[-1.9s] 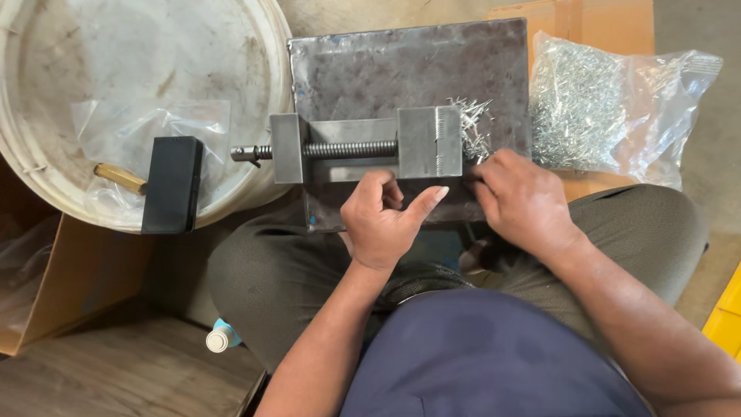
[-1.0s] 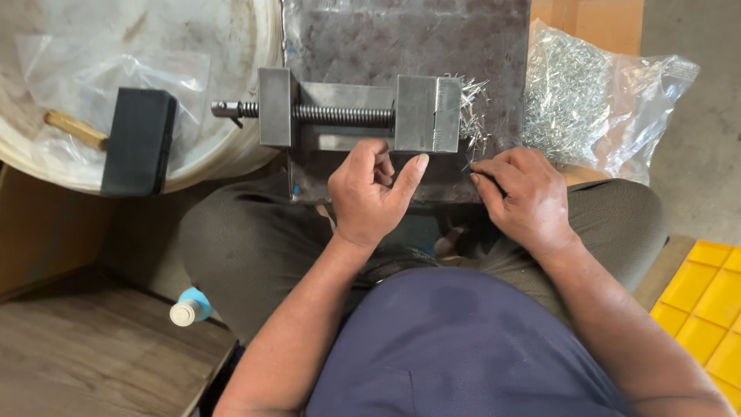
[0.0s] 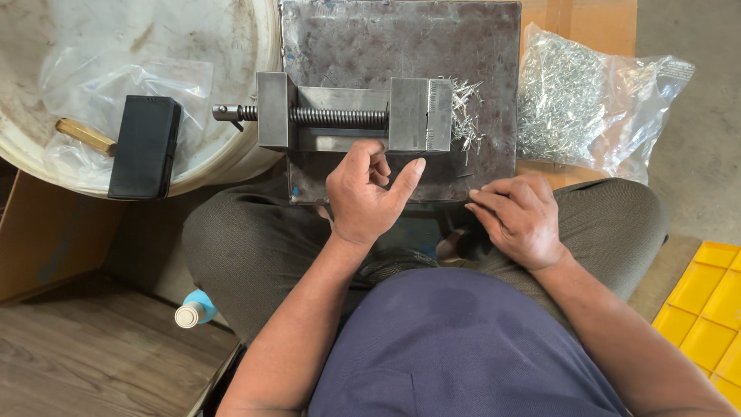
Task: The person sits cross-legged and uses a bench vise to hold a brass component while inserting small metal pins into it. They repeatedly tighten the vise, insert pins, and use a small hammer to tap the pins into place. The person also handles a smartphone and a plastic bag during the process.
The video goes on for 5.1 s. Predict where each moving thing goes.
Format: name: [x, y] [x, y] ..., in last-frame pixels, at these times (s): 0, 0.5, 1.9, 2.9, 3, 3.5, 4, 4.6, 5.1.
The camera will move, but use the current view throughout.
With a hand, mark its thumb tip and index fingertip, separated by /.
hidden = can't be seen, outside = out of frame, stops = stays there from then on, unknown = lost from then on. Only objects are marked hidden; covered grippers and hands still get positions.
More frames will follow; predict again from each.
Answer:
small metal pin: [469, 202] [475, 196] [428, 126] hidden hidden hidden hidden hidden hidden
small metal pin: [464, 176] [464, 176] [464, 176] [465, 178] [467, 178] [465, 182] [464, 184] [453, 126] hidden
left hand: [421, 162]/[385, 159] [416, 162]/[387, 161] [422, 158]/[381, 164] [422, 162]/[381, 162] [426, 170]/[386, 175] [460, 193]/[454, 176] [458, 193]/[454, 185] [445, 161]/[408, 180] [446, 161]/[408, 181]
right hand: [470, 204]/[474, 193] [484, 200]/[490, 197] [440, 128]/[442, 120] [474, 184]/[478, 173] [475, 182]/[479, 175] [472, 182]/[481, 176] [471, 189]/[475, 181] [459, 129]/[464, 121] [491, 128]/[490, 110]

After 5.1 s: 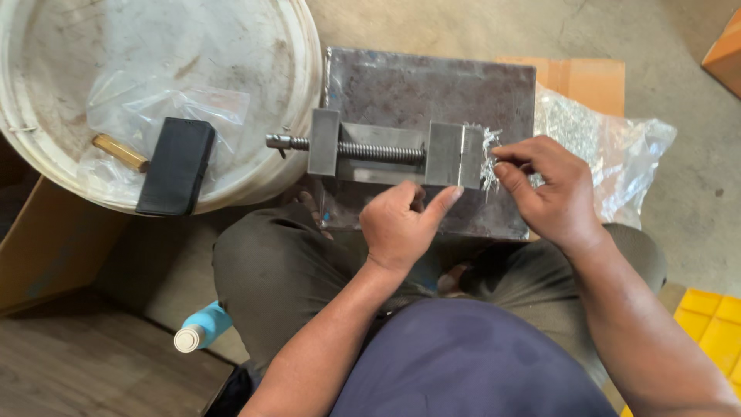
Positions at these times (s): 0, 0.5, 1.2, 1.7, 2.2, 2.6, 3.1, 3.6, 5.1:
small metal pin: hidden [502, 176] [498, 192] [499, 198] [485, 221] [476, 217] [476, 218] [474, 223] [488, 200]
left hand: [459, 193]/[421, 209] [456, 200]/[420, 208] [471, 221]/[460, 214] [462, 218]/[464, 201] [464, 227]/[467, 212] [484, 233]/[477, 215] [474, 225]/[473, 221] [471, 230]/[467, 224] [462, 215]/[462, 215]
right hand: [498, 167]/[498, 152] [508, 184]/[510, 171] [507, 198]/[508, 192] [508, 201]/[504, 198] [491, 212]/[484, 216] [485, 211]/[481, 210] [486, 218]/[480, 215] [479, 228]/[482, 221] [505, 200]/[502, 197]

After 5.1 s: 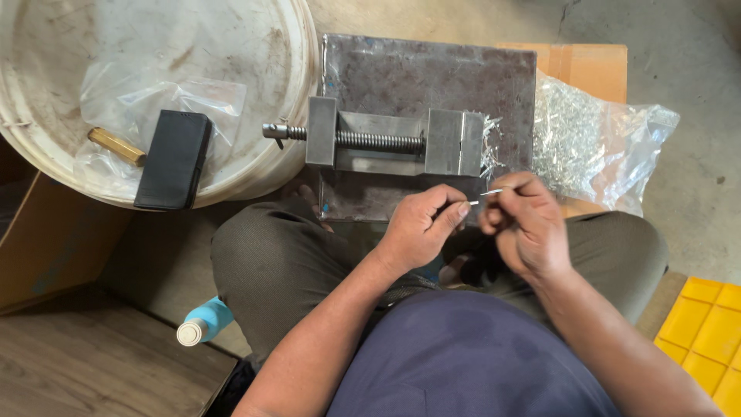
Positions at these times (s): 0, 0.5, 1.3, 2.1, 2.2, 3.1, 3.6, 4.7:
small metal pin: [491, 192] [471, 155] hidden hidden hidden hidden hidden hidden
small metal pin: [472, 204] [475, 212] [472, 209] [479, 168] [466, 153] [457, 155] [460, 154] hidden
left hand: [465, 207]/[465, 207] [469, 215]/[467, 219] [465, 213]/[466, 217] [458, 200]/[430, 195] [452, 194]/[413, 189] [454, 187]/[414, 190] [455, 190]/[417, 191] [453, 197]/[420, 196]
right hand: [508, 191]/[506, 189] [482, 155]/[487, 149] [499, 163]/[497, 154] [486, 168]/[488, 159] [478, 155]/[483, 145] [466, 159]/[470, 148] [470, 163]/[470, 149] [501, 183]/[503, 178]

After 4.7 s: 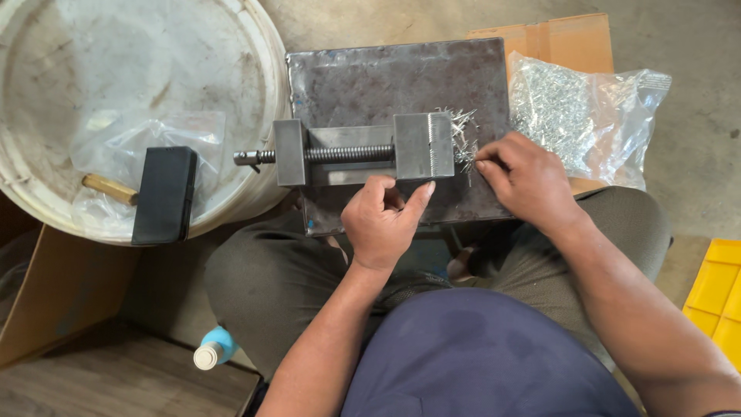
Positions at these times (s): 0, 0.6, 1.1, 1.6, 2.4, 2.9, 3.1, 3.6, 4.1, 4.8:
small metal pin: [474, 161] [449, 208] [451, 161] [423, 139] hidden hidden hidden hidden hidden hidden
small metal pin: hidden hidden hidden hidden hidden [473, 153] [475, 157] [458, 214] [451, 215] [429, 137]
left hand: [430, 187]/[396, 191] [442, 214]/[440, 212] [422, 194]/[410, 199] [410, 181]/[388, 185] [418, 180]/[390, 191] [425, 194]/[406, 204] [445, 209]/[428, 208] [455, 217]/[452, 216] [447, 221]/[443, 235] [424, 181]/[388, 191]
right hand: [481, 164]/[483, 159] [465, 202]/[460, 211] [459, 159]/[463, 149] [434, 138]/[436, 130] [454, 131]/[452, 119] [480, 158]/[481, 150] [481, 162]/[484, 156] [468, 207]/[462, 211] [463, 221]/[458, 213] [444, 136]/[444, 129]

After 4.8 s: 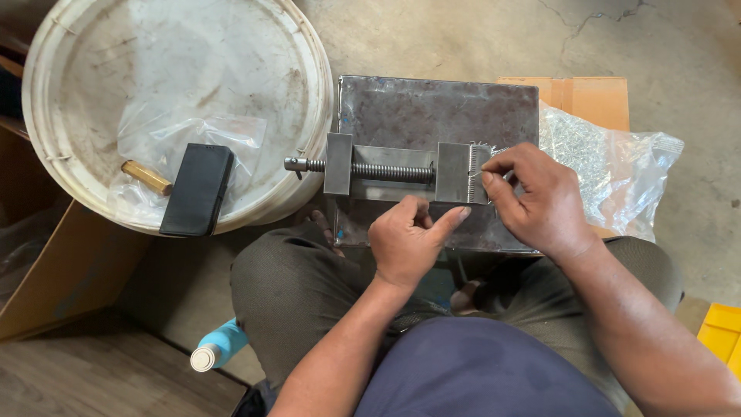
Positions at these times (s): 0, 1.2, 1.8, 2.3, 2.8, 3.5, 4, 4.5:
left hand: [465, 213]/[428, 219] [468, 211]/[430, 222] [468, 213]/[431, 223] [468, 212]/[429, 223] [469, 212]/[431, 221] [456, 224]/[425, 225] [265, 136]/[281, 153] [269, 136]/[287, 158]
right hand: [490, 175]/[491, 169] [478, 181]/[481, 174] [479, 181]/[477, 170] [485, 183]/[480, 172] [485, 185]/[479, 173] [507, 172]/[505, 154] [467, 215]/[491, 136] [467, 218]/[488, 141]

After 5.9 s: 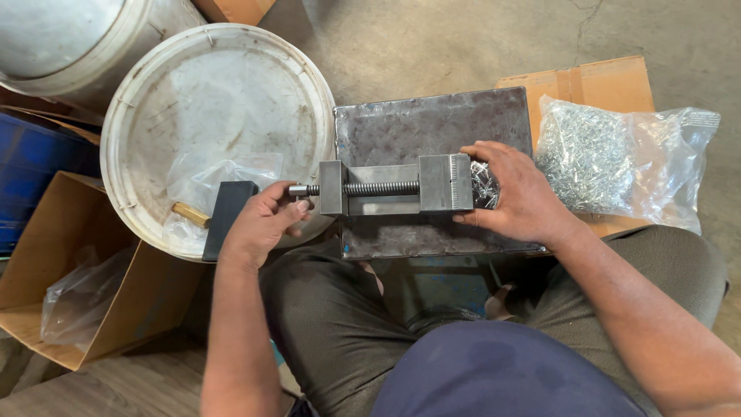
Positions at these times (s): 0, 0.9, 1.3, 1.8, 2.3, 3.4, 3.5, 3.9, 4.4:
steel bench vise: [396, 186] [392, 205] [393, 208] [387, 189] [392, 195] stops
brass hexagonal bar: [193, 214] [193, 214] [193, 214] [193, 214] [193, 214] [193, 214] [193, 214] [189, 209] [98, 192]
left hand: [305, 204]/[308, 190] [316, 180]/[314, 203] [308, 192]/[301, 208] [302, 176]/[298, 194] [304, 181]/[297, 199] [303, 177]/[300, 196] [287, 165]/[298, 189] [193, 209]/[182, 213] [112, 185]/[94, 187]
right hand: [461, 219]/[467, 150] [434, 244]/[454, 159] [434, 252]/[449, 169] [432, 233]/[447, 154] [445, 241]/[456, 162] [440, 238]/[453, 160] [439, 237]/[452, 155] [463, 256]/[486, 173] [525, 239]/[547, 194]

